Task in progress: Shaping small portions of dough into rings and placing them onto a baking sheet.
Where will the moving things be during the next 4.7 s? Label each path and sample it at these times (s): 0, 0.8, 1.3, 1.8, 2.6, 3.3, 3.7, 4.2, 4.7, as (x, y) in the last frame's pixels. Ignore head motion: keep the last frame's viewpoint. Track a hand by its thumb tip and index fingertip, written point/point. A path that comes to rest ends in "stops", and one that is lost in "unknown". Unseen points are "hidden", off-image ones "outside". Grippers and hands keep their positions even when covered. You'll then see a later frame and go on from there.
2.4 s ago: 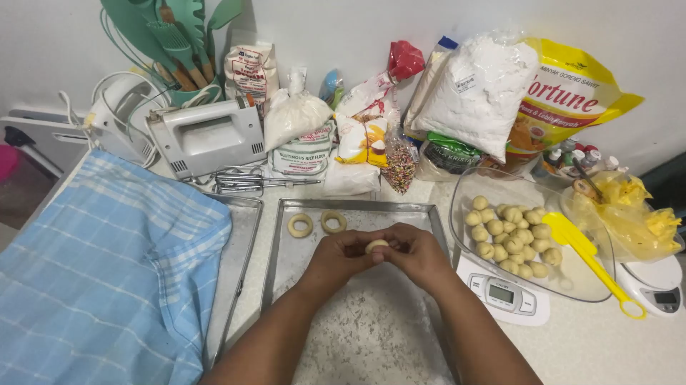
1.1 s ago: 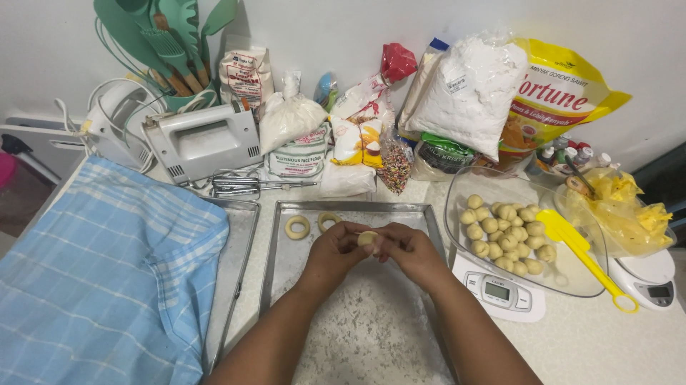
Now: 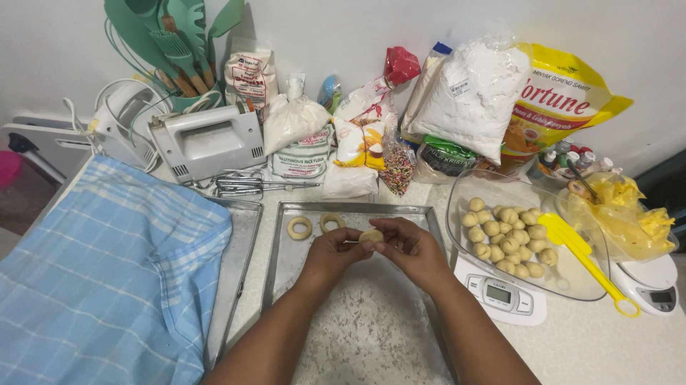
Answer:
right hand: (376, 247)/(374, 222) (374, 245)/(374, 243) (376, 242)/(372, 243) (378, 244)/(375, 250) (372, 254)/(374, 245) (373, 250)/(375, 242) (376, 245)/(376, 238) (376, 250)/(377, 240) (378, 245)/(374, 246)

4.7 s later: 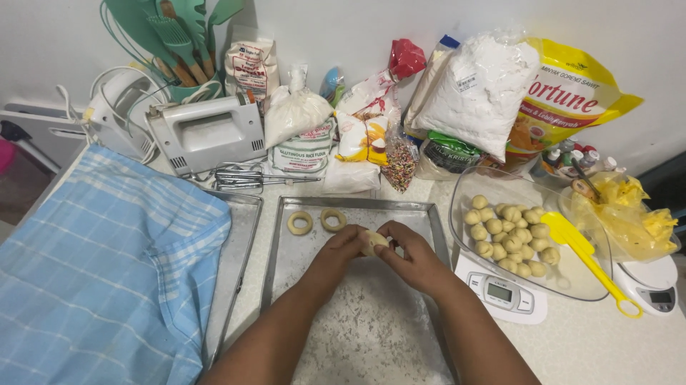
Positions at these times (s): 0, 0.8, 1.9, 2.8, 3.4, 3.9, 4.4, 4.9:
left hand: (367, 234)/(375, 243) (385, 248)/(370, 225) (366, 229)/(368, 245) (371, 239)/(368, 254) (349, 220)/(358, 238) (355, 222)/(364, 236) (365, 233)/(369, 218) (360, 228)/(369, 227)
right hand: (379, 241)/(375, 242) (379, 244)/(376, 233) (374, 251)/(372, 239) (380, 240)/(380, 212) (372, 255)/(372, 219) (373, 261)/(374, 217) (382, 242)/(388, 209) (377, 238)/(379, 219)

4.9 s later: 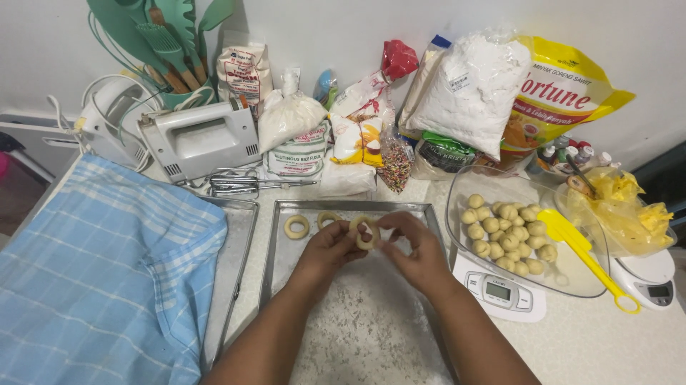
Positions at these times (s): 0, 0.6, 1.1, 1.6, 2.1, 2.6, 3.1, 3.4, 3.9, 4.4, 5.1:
pale dough ring: (364, 232) (372, 245) (380, 243) (383, 249) (370, 265) (365, 272) (363, 271) (368, 269) (368, 274) (324, 242) (298, 253)
left hand: (356, 230)/(366, 229) (363, 233)/(373, 240) (371, 238)/(373, 228) (370, 240)/(375, 222) (365, 256)/(363, 231) (360, 262)/(358, 238) (343, 254)/(347, 236) (352, 269)/(350, 239) (352, 277)/(356, 230) (317, 243)/(312, 209) (284, 245)/(300, 229)
right hand: (374, 240)/(375, 220) (378, 247)/(374, 222) (384, 247)/(383, 225) (389, 254)/(387, 227) (372, 263)/(377, 235) (365, 268)/(365, 239) (364, 269)/(360, 249) (376, 261)/(371, 250) (380, 261)/(373, 246) (370, 271)/(373, 244) (400, 274)/(393, 257)

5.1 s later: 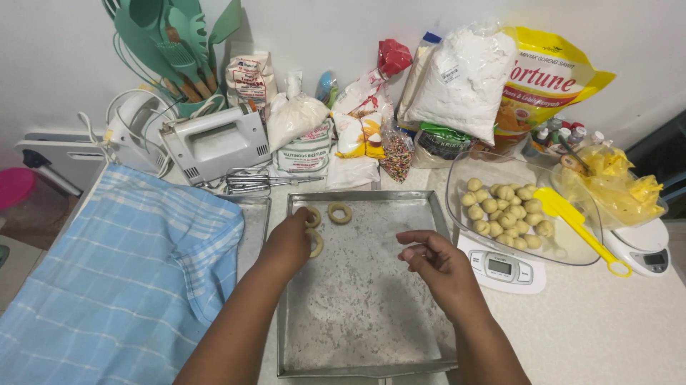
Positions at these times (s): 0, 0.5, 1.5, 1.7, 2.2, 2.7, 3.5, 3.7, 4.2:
small pale dough ball: (468, 199) (468, 199) (465, 199) (466, 173) (365, 221) (375, 226) (377, 222) (370, 223) (367, 223)
left hand: (299, 236)/(312, 221) (309, 234)/(311, 221) (369, 246)/(366, 238) (366, 237)/(363, 225) (359, 210)/(365, 206) (374, 228)/(373, 222) (371, 228)/(372, 217) (371, 227)/(372, 216) (368, 227)/(369, 223)
right hand: (407, 254)/(399, 239) (424, 249)/(415, 232) (469, 204)/(468, 202) (462, 175)/(483, 161) (362, 225)/(366, 211) (380, 226)/(373, 216) (383, 223)/(381, 206) (382, 222)/(376, 211) (377, 230)/(373, 216)

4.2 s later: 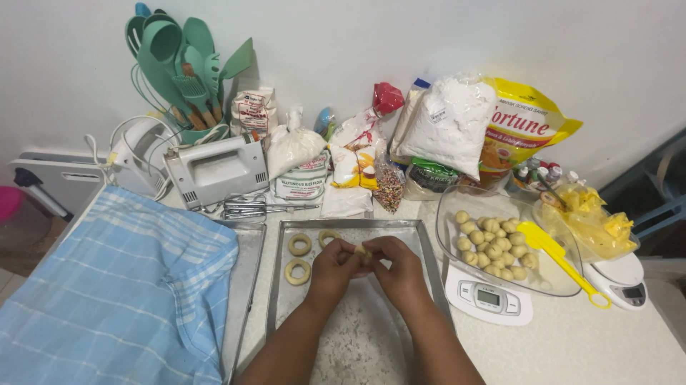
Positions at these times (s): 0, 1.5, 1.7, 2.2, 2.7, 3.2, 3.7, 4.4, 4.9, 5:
left hand: (362, 255)/(363, 251) (358, 254)/(359, 244) (363, 254)/(365, 246) (364, 255)/(366, 247) (366, 253)/(369, 247) (371, 253)/(364, 248) (359, 242)/(363, 237) (359, 242)/(369, 240) (355, 241)/(365, 242) (357, 241)/(365, 243)
right hand: (371, 259)/(367, 244) (365, 255)/(364, 245) (372, 253)/(367, 245) (375, 255)/(362, 245) (382, 250)/(373, 247) (374, 252)/(367, 247) (363, 258)/(366, 241) (367, 257)/(365, 251) (360, 258)/(365, 240) (362, 260)/(367, 245)

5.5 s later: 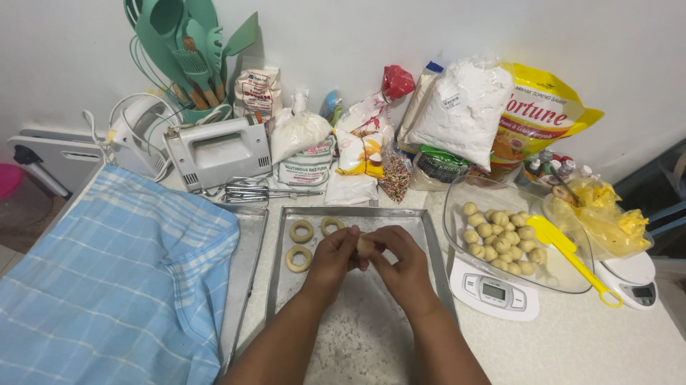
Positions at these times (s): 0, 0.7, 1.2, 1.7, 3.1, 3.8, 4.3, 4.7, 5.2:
left hand: (358, 226)/(372, 240) (358, 228)/(371, 239) (359, 229)/(372, 233) (360, 228)/(372, 238) (382, 244)/(383, 233) (368, 236)/(374, 232) (374, 241)/(370, 228) (375, 241)/(371, 232) (368, 232)/(369, 233)
right hand: (366, 246)/(367, 237) (363, 247)/(365, 238) (371, 238)/(373, 236) (361, 248)/(372, 231) (375, 241)/(376, 224) (366, 241)/(369, 234) (374, 234)/(368, 239) (382, 231)/(375, 236) (368, 241)/(370, 226)

